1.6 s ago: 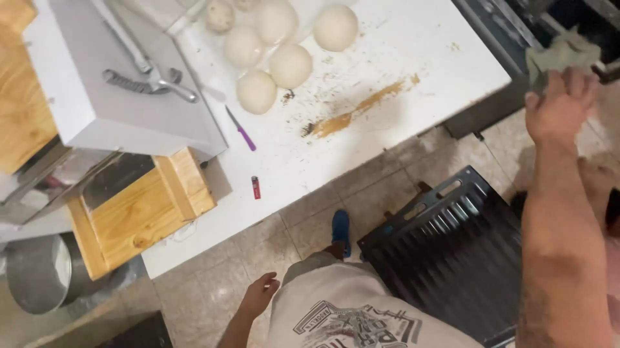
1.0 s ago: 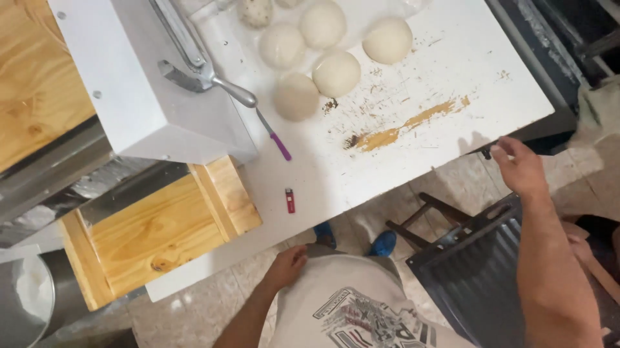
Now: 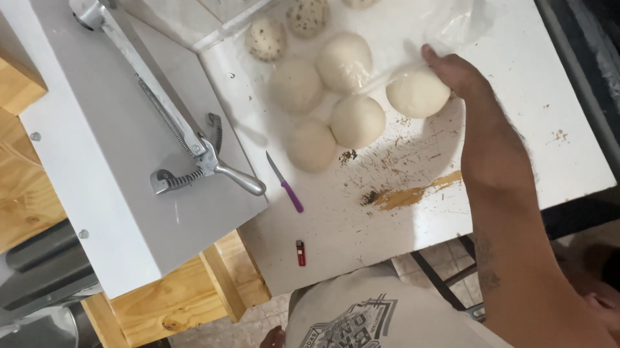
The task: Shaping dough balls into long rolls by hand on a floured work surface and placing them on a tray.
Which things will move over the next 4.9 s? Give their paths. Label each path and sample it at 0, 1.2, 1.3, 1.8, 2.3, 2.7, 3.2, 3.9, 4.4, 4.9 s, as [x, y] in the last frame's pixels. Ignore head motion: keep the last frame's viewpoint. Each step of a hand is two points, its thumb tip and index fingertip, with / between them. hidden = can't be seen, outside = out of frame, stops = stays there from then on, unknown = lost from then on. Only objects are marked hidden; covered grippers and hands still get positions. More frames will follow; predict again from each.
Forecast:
plain dough piece: [418, 91] [414, 200] [420, 195] [417, 180] [422, 173] [421, 177] [423, 182] [419, 184] [412, 178] [415, 175]
left hand: [279, 327]/[282, 326] [314, 306]/[318, 294] [324, 302]/[328, 289] [370, 281]/[371, 268] [350, 273]/[353, 260] [356, 253]/[362, 241] [365, 199]/[370, 190] [363, 215]/[369, 208] [365, 220]/[370, 213] [361, 222]/[365, 215]
right hand: [423, 43]/[428, 77] [388, 245]/[395, 219] [383, 244]/[394, 210] [403, 176]/[408, 176] [425, 174]/[426, 179] [424, 184]/[430, 192] [411, 214]/[416, 216] [391, 194]/[397, 193] [417, 170]/[419, 176] [425, 182]/[434, 190]

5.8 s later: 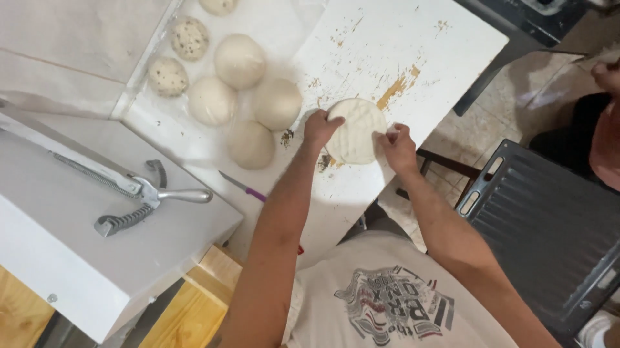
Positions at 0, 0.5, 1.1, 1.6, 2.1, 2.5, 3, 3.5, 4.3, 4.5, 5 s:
plain dough piece: [356, 131] [358, 140] [351, 123] [353, 125] [355, 128] [353, 126] [356, 124] [350, 126] [353, 130] [357, 130] [354, 112]
left hand: [346, 120]/[331, 119] [344, 139]/[338, 132] [344, 178]/[343, 173] [335, 174]/[336, 170] [329, 181]/[331, 176] [324, 183]/[326, 178] [332, 182]/[333, 177] [340, 180]/[340, 176] [340, 191]/[339, 186] [341, 193]/[341, 187] [357, 154]/[353, 138]
right hand: [380, 136]/[397, 127] [368, 123]/[371, 115] [341, 115]/[346, 115] [355, 139]/[362, 140] [355, 160]/[360, 160] [336, 159]/[342, 161] [323, 129]/[331, 134] [316, 107]/[323, 111] [350, 117]/[355, 118] [350, 92]/[357, 100] [354, 152]/[355, 127]

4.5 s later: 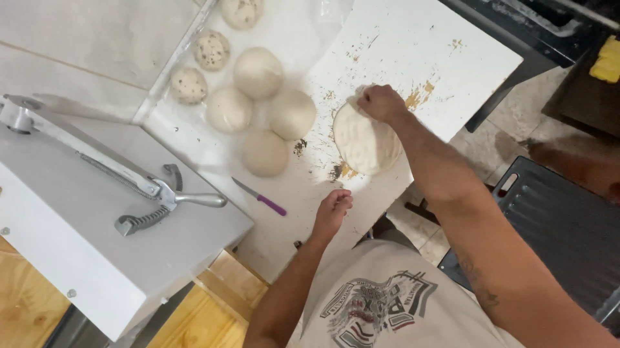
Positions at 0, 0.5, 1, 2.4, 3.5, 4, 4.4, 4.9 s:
plain dough piece: [367, 137] [365, 120] [366, 124] [365, 136] [374, 129] [374, 121] [373, 124] [374, 128]
left hand: [350, 199]/[350, 194] [367, 161]/[363, 145] [370, 169]/[369, 144] [354, 121]/[343, 112] [371, 106]/[373, 90] [371, 144]/[369, 123] [372, 181]/[371, 153] [368, 186]/[370, 167]
right hand: [362, 100]/[368, 108] [364, 160]/[366, 135] [374, 160]/[374, 137] [365, 119]/[371, 110] [375, 100]/[376, 90] [368, 145]/[374, 122] [376, 170]/[375, 147] [374, 184]/[371, 167]

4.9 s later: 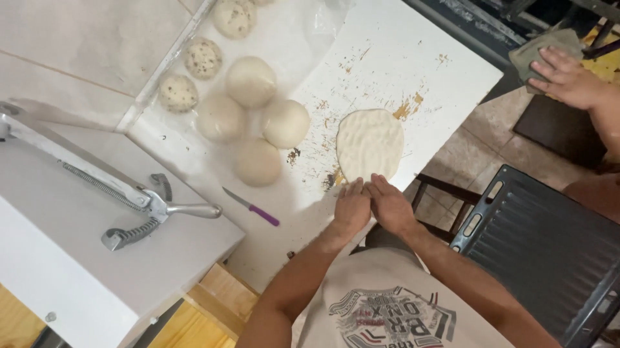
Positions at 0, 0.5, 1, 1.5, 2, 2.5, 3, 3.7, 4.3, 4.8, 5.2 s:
left hand: [366, 203]/[366, 185] [362, 126]/[355, 115] [357, 105]/[356, 99] [367, 119]/[369, 109] [366, 148]/[368, 135] [363, 128]/[366, 110] [365, 149]/[367, 135] [371, 149]/[372, 132] [349, 140]/[351, 128] [370, 143]/[364, 138] [364, 139]/[366, 134]
right hand: [371, 201]/[368, 185] [379, 126]/[381, 115] [385, 106]/[386, 97] [378, 120]/[376, 108] [375, 151]/[371, 134] [380, 127]/[375, 111] [375, 152]/[371, 137] [377, 150]/[375, 131] [402, 132]/[404, 121] [389, 134]/[384, 140] [395, 124]/[390, 129]

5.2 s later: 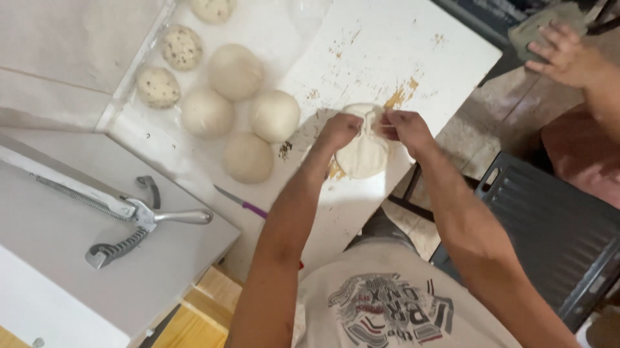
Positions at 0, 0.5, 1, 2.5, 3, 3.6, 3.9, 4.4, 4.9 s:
plain dough piece: [363, 141] [366, 133] [366, 139] [364, 148] [365, 148] [367, 153] [363, 130] [365, 131] [364, 122]
left hand: [358, 127]/[359, 121] [366, 157]/[362, 151] [352, 166]/[353, 161] [362, 115]/[361, 115] [360, 117]/[359, 116] [361, 143]/[360, 135] [358, 150]/[360, 138] [360, 135]/[363, 125] [363, 144]/[363, 132]
right hand: [390, 111]/[385, 116] [376, 151]/[377, 148] [387, 167]/[381, 164] [369, 114]/[367, 112] [368, 114]/[373, 111] [373, 143]/[369, 130] [370, 153]/[365, 136] [373, 136]/[367, 122] [369, 149]/[367, 132]

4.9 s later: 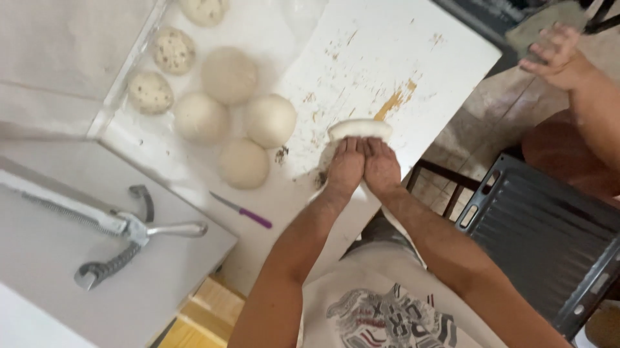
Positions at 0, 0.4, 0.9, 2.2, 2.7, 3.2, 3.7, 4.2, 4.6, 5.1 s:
plain dough piece: [360, 132] [358, 131] [360, 137] [358, 145] [361, 150] [359, 152] [362, 156] [362, 162] [363, 163] [361, 168]
left hand: [359, 154]/[359, 142] [355, 152]/[357, 138] [361, 155]/[361, 143] [360, 170]/[359, 157] [361, 165]/[360, 157] [356, 175]/[355, 166] [361, 180]/[359, 161] [357, 187]/[357, 173] [363, 186]/[361, 170] [355, 197]/[358, 178]
right hand: [366, 159]/[363, 142] [364, 157]/[359, 142] [369, 160]/[365, 143] [368, 171]/[361, 156] [368, 175]/[366, 157] [379, 174]/[372, 162] [372, 185]/[367, 164] [382, 184]/[371, 173] [372, 192]/[366, 170] [377, 190]/[379, 179]

